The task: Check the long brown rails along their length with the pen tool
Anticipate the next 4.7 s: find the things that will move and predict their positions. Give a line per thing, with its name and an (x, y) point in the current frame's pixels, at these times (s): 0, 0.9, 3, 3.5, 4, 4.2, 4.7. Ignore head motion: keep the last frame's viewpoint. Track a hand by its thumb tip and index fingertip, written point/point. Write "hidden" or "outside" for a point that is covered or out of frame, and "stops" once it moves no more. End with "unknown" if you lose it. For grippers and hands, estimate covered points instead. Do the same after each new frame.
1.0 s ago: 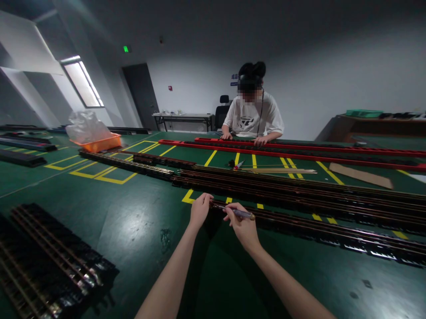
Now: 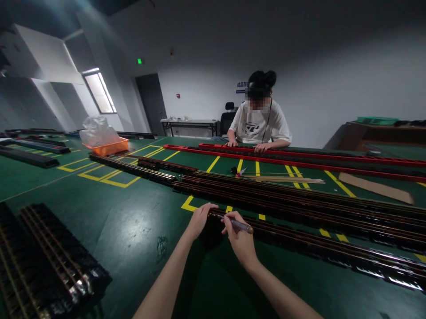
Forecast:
purple pen tool: (237, 224) (235, 225) (234, 227) (233, 227) (237, 225) (239, 224) (249, 224)
left hand: (208, 203)/(218, 207) (206, 219)/(210, 207) unknown
right hand: (224, 216)/(222, 221) (225, 217)/(222, 221) (222, 222)/(220, 224) (222, 221)/(220, 224) (225, 218)/(223, 221) (227, 217)/(225, 220) (234, 216)/(232, 221)

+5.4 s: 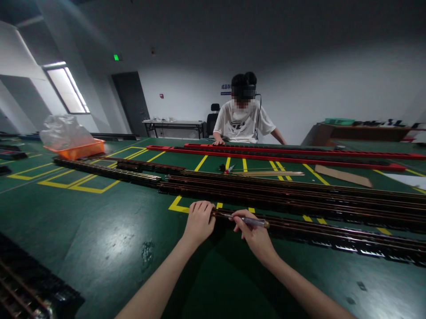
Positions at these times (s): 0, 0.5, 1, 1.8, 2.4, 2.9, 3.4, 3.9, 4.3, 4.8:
purple pen tool: (250, 222) (251, 224) (250, 224) (259, 221) (267, 220) (262, 222) (264, 222) (266, 222) (267, 222) (270, 221)
bundle of long brown rails: (296, 230) (299, 232) (299, 231) (298, 230) (298, 230) (319, 232) (321, 232) (319, 232) (315, 231) (312, 230)
left hand: (211, 215)/(216, 210) (211, 214)/(219, 210) (210, 215)/(218, 208) (221, 219)/(224, 208) (224, 216)/(223, 209) (221, 214)/(227, 207) (220, 214)/(227, 207) (218, 214)/(226, 207) (212, 212)/(222, 203) (224, 217)/(226, 206)
right hand: (235, 216)/(232, 219) (236, 218)/(232, 220) (236, 220)/(231, 220) (243, 216)/(239, 217) (249, 214)/(247, 216) (247, 217)/(242, 218) (249, 217)/(244, 216) (251, 216)/(247, 217) (251, 215)/(248, 216) (254, 214)/(251, 216)

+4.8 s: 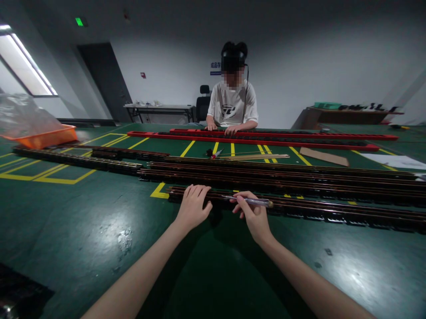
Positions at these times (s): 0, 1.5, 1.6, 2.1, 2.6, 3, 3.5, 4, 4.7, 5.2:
bundle of long brown rails: (292, 207) (287, 206) (287, 207) (285, 207) (285, 207) (286, 207) (286, 207) (283, 206) (280, 206) (277, 206)
left hand: (208, 200)/(211, 189) (201, 197)/(208, 188) (201, 197)/(208, 188) (198, 197)/(207, 188) (204, 198)/(209, 188) (211, 199)/(209, 189) (211, 198)/(210, 188) (207, 197)/(211, 188) (200, 196)/(207, 188) (196, 196)/(207, 189)

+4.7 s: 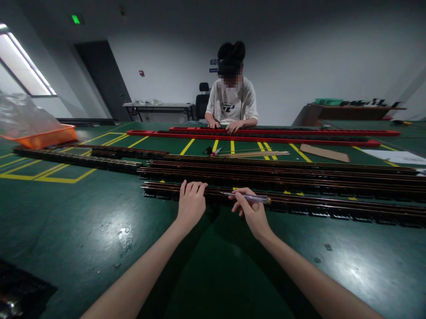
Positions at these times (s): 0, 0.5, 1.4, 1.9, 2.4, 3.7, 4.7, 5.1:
bundle of long brown rails: (280, 203) (277, 202) (277, 203) (274, 202) (272, 202) stops
left hand: (200, 194)/(207, 186) (196, 194)/(207, 186) (209, 196)/(210, 187) (204, 195)/(209, 186) (201, 195)/(209, 185) (197, 195)/(207, 186) stops

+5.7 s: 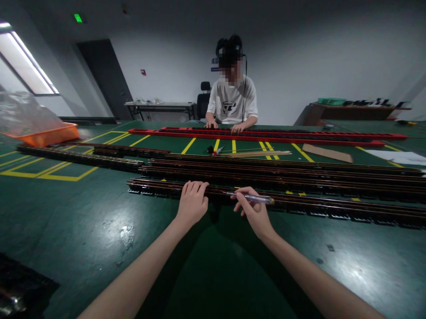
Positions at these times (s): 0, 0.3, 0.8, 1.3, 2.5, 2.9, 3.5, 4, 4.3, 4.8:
left hand: (202, 195)/(209, 185) (206, 195)/(209, 185) (207, 195)/(209, 185) (207, 195)/(209, 185) (209, 195)/(209, 185) (211, 195)/(209, 185) (212, 195)/(209, 185) (210, 194)/(210, 185) (206, 194)/(211, 185) (203, 194)/(210, 184)

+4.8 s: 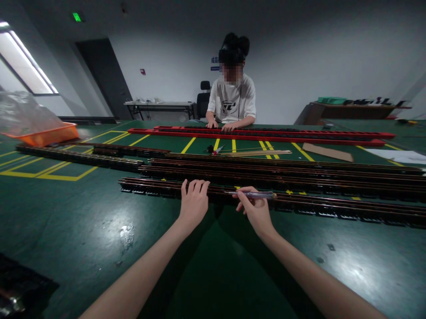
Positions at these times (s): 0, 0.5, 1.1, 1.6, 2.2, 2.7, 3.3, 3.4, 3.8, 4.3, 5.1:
left hand: (203, 194)/(210, 184) (200, 193)/(209, 184) (200, 193)/(209, 184) (211, 195)/(210, 185) (214, 196)/(210, 185) (214, 194)/(210, 185) (212, 194)/(211, 185) (212, 194)/(211, 185) (209, 193)/(211, 185) (206, 194)/(212, 184) (203, 193)/(210, 185)

